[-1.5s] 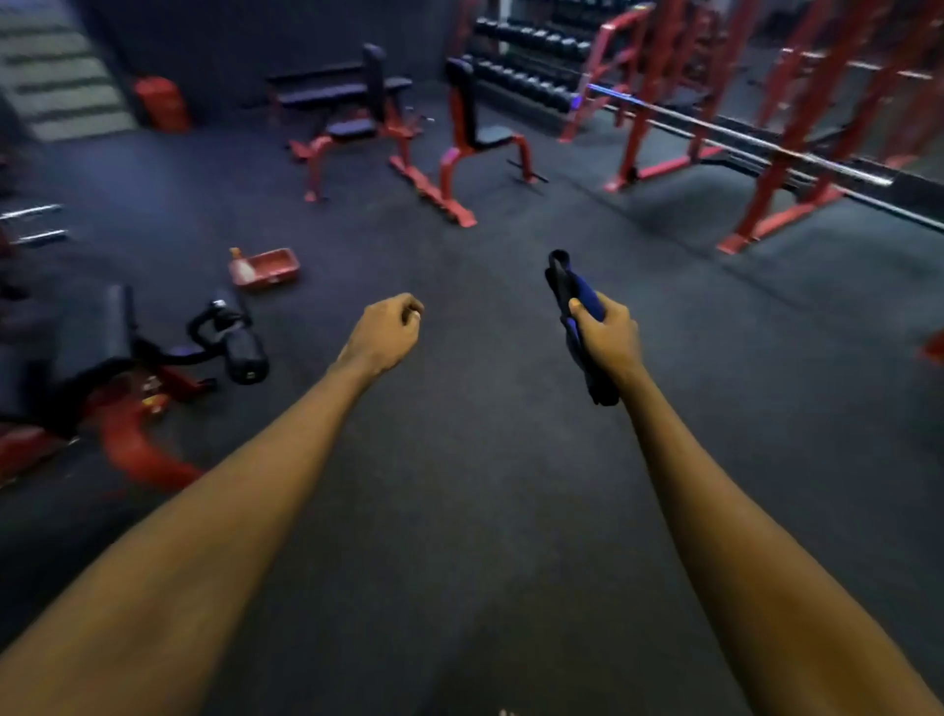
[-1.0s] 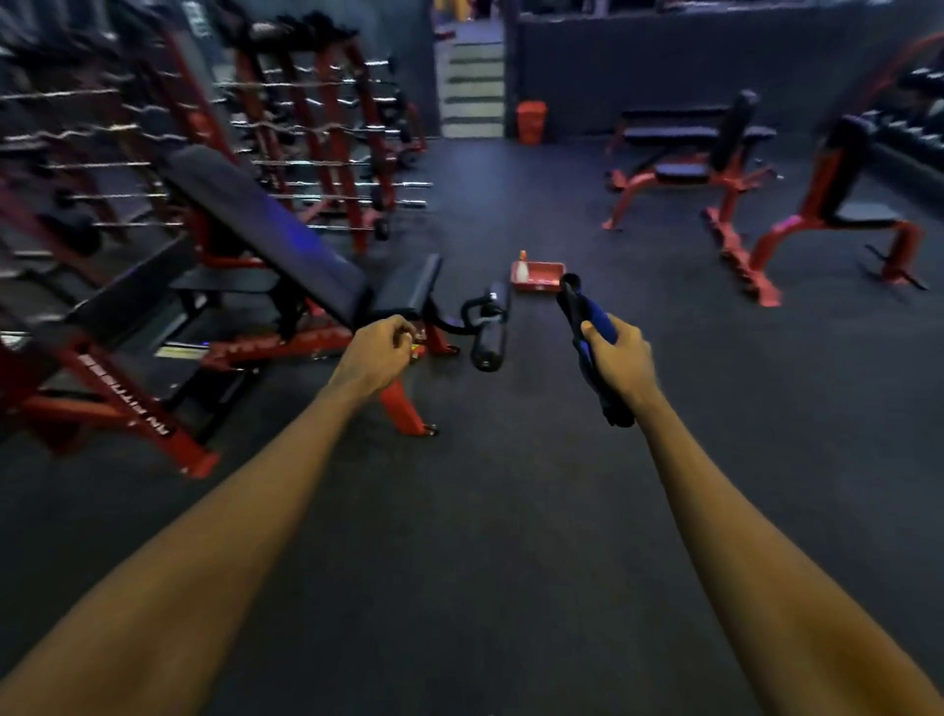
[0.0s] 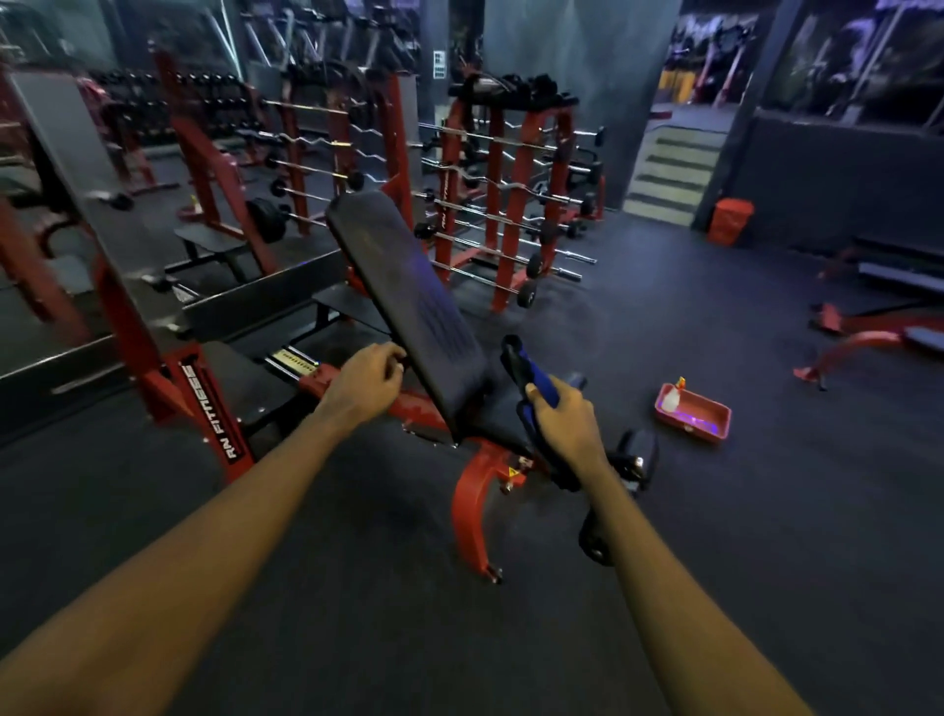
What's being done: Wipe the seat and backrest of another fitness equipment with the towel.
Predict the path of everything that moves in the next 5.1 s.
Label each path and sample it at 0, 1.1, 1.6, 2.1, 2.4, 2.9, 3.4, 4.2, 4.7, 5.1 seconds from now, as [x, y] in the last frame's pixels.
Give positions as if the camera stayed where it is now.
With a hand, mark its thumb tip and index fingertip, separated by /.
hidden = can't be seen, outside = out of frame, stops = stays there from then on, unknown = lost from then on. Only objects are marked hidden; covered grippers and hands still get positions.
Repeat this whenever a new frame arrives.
blue and black towel: [537, 399] [434, 236] [395, 212] [350, 215] [355, 211] [358, 220] [386, 209] [379, 204] [400, 222] [377, 239]
left hand: [396, 368]/[402, 360] [339, 226]/[342, 225] [329, 203]/[332, 203] [337, 191]/[339, 192] [341, 193]/[347, 194] [355, 192]/[359, 188] [359, 193]/[361, 186] [364, 188]/[366, 189] [369, 198]/[373, 186] [373, 206]/[382, 197]
right hand: [535, 388]/[532, 382] [431, 226]/[429, 226] [394, 206]/[394, 209] [344, 219]/[349, 205] [346, 210]/[356, 199] [351, 217]/[361, 206] [381, 205]/[393, 198] [372, 203]/[382, 197] [396, 219]/[408, 216] [369, 241]/[380, 232]

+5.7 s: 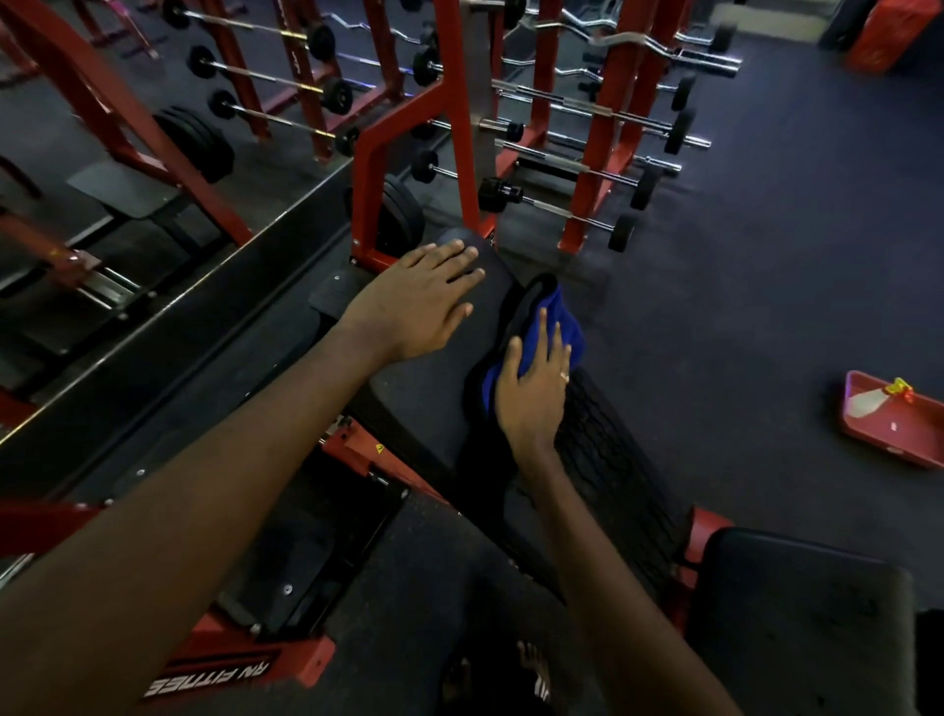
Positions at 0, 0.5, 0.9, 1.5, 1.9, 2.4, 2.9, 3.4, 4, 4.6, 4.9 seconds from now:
blue and black towel: [531, 340] [545, 383] [523, 391] [534, 315] [474, 346] [433, 383] [440, 280] [474, 387] [446, 387] [471, 265] [458, 445]
left hand: [465, 302]/[476, 262] [464, 301]/[476, 261] [464, 301]/[476, 260] [451, 273]/[456, 233] [435, 277]/[455, 230] [431, 240]/[443, 229] [374, 322]/[380, 289] [397, 349]/[402, 300] [396, 350]/[402, 299] [393, 347]/[401, 300] [386, 341]/[401, 298]
right hand: [513, 350]/[542, 320] [535, 379]/[559, 355] [506, 395]/[529, 360] [547, 295]/[552, 295] [451, 347]/[469, 306] [399, 406]/[414, 353] [415, 269]/[435, 229] [460, 379]/[478, 336] [423, 397]/[437, 347] [456, 269]/[471, 234] [440, 457]/[451, 407]

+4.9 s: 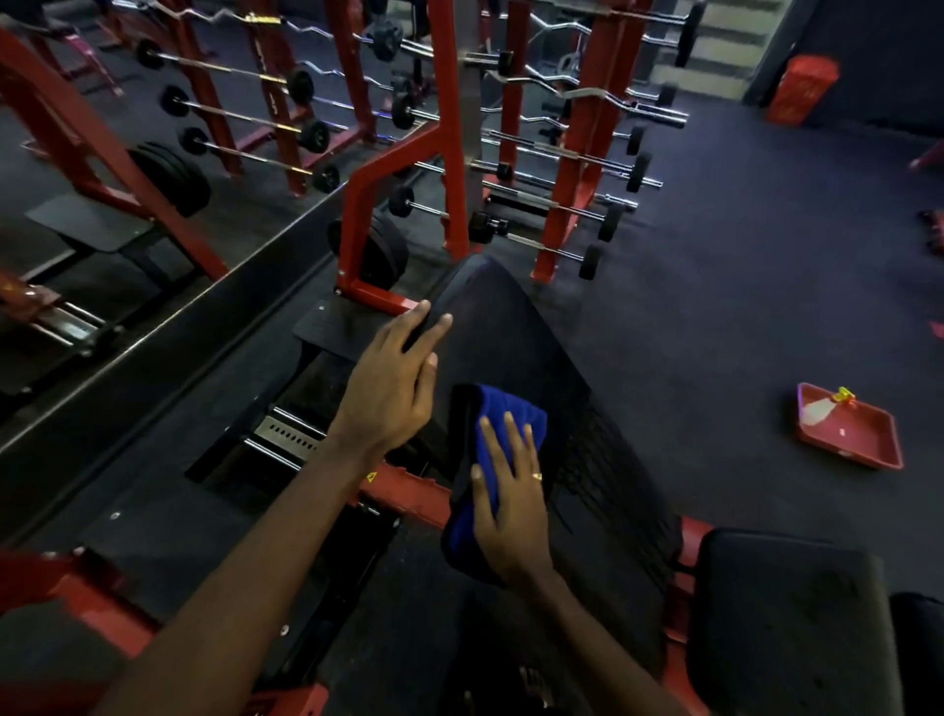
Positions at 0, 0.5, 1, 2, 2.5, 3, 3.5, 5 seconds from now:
blue and black towel: [494, 450] [488, 297] [487, 385] [475, 433] [507, 309] [501, 368] [487, 467] [516, 306]
left hand: [430, 354]/[440, 316] [428, 355]/[439, 314] [429, 356]/[433, 312] [471, 304]/[467, 265] [470, 294]/[468, 257] [473, 291]/[475, 255] [477, 291]/[475, 252] [474, 300]/[484, 266]
right hand: [478, 462]/[486, 415] [485, 268]/[489, 244] [466, 397]/[467, 355] [460, 465]/[443, 417] [509, 289]/[510, 261] [490, 363]/[492, 331] [468, 490]/[455, 452] [515, 287]/[515, 267]

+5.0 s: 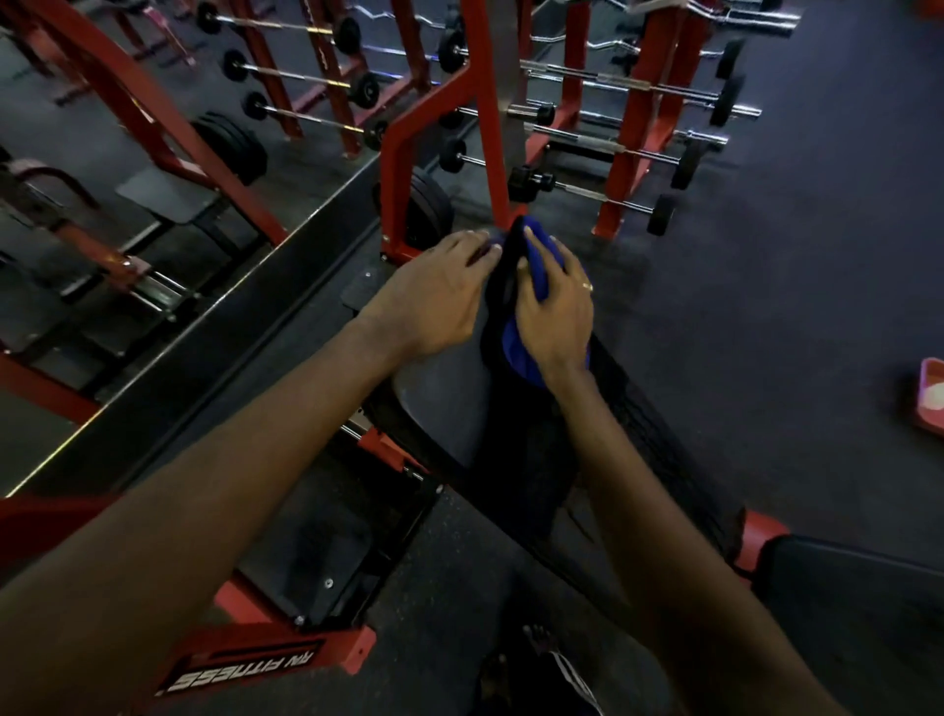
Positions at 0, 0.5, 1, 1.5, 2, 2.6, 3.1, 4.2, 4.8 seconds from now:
blue and black towel: [531, 288] [537, 301] [583, 338] [612, 375] [557, 414] [534, 361] [537, 382] [597, 419] [588, 385]
left hand: [474, 285]/[488, 242] [494, 282]/[502, 235] [499, 281]/[504, 237] [504, 294]/[522, 257] [529, 315]/[549, 278] [528, 313]/[551, 281] [530, 315]/[551, 285] [535, 323]/[548, 297] [556, 333]/[564, 301]
right hand: [527, 266]/[532, 240] [542, 243]/[537, 250] [595, 306]/[592, 315] [611, 359]/[621, 355] [551, 400]/[575, 369] [523, 349]/[547, 311] [532, 380]/[547, 360] [587, 425]/[605, 391] [580, 375]/[599, 343]

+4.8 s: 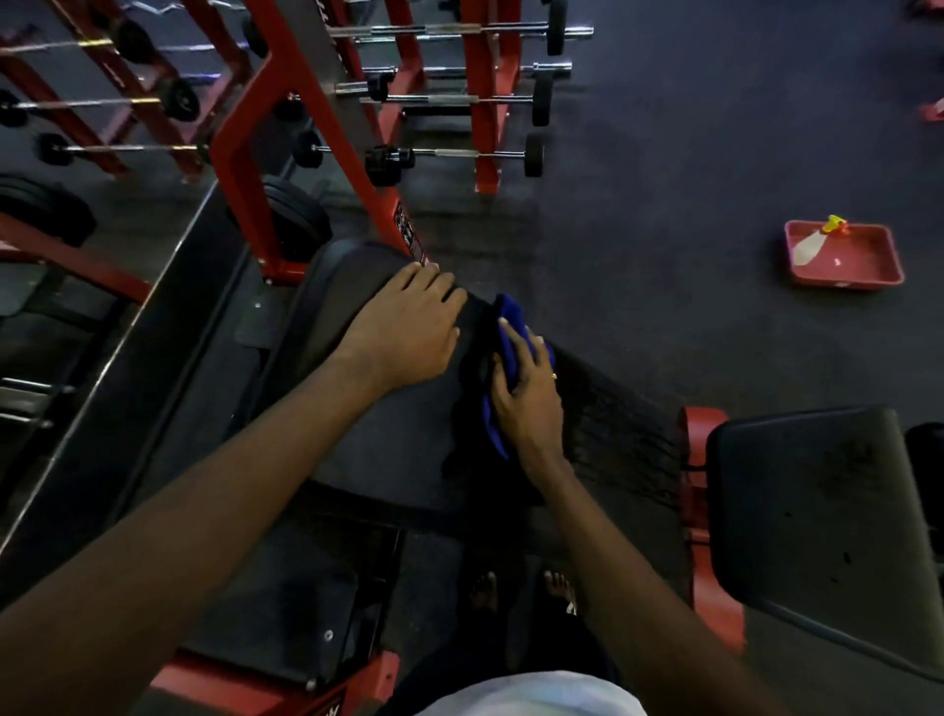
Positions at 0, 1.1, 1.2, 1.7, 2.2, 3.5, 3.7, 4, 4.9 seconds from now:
blue and black towel: [504, 366] [518, 344] [490, 342] [535, 364] [570, 374] [565, 453] [607, 414] [533, 485] [524, 446]
left hand: [453, 328]/[452, 291] [467, 328]/[453, 289] [469, 329]/[454, 291] [469, 329]/[455, 291] [469, 329]/[463, 290] [489, 396]/[492, 354] [490, 395]/[491, 354] [491, 397]/[493, 353] [460, 359]/[466, 307]
right hand: [493, 359]/[501, 321] [525, 319]/[525, 317] [491, 321]/[494, 303] [536, 342]/[534, 330] [573, 371]/[571, 349] [553, 445]/[568, 415] [592, 417]/[608, 403] [516, 484]/[526, 442] [511, 435]/[522, 395]

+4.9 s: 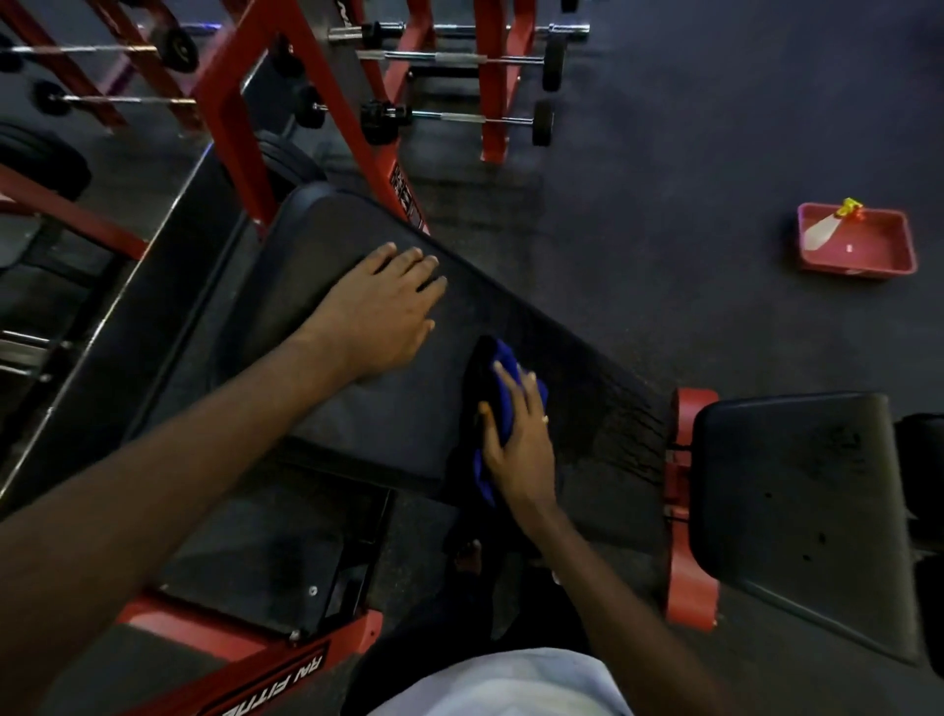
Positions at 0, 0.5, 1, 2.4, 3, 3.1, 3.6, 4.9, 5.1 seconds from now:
blue and black towel: [501, 410] [451, 412] [491, 301] [537, 413] [558, 410] [516, 408] [571, 400] [562, 432] [609, 389]
left hand: [437, 317]/[446, 264] [426, 318]/[436, 272] [402, 300]/[415, 255] [412, 305]/[426, 251] [423, 301]/[424, 252] [423, 300]/[424, 251] [425, 301]/[426, 253] [454, 315]/[448, 260] [454, 316]/[448, 262]
right hand: [489, 399]/[502, 359] [435, 416]/[445, 369] [485, 292]/[499, 273] [519, 400]/[532, 376] [543, 400]/[558, 383] [505, 404]/[516, 371] [554, 400]/[569, 388] [545, 438]/[561, 407] [604, 385]/[617, 388]

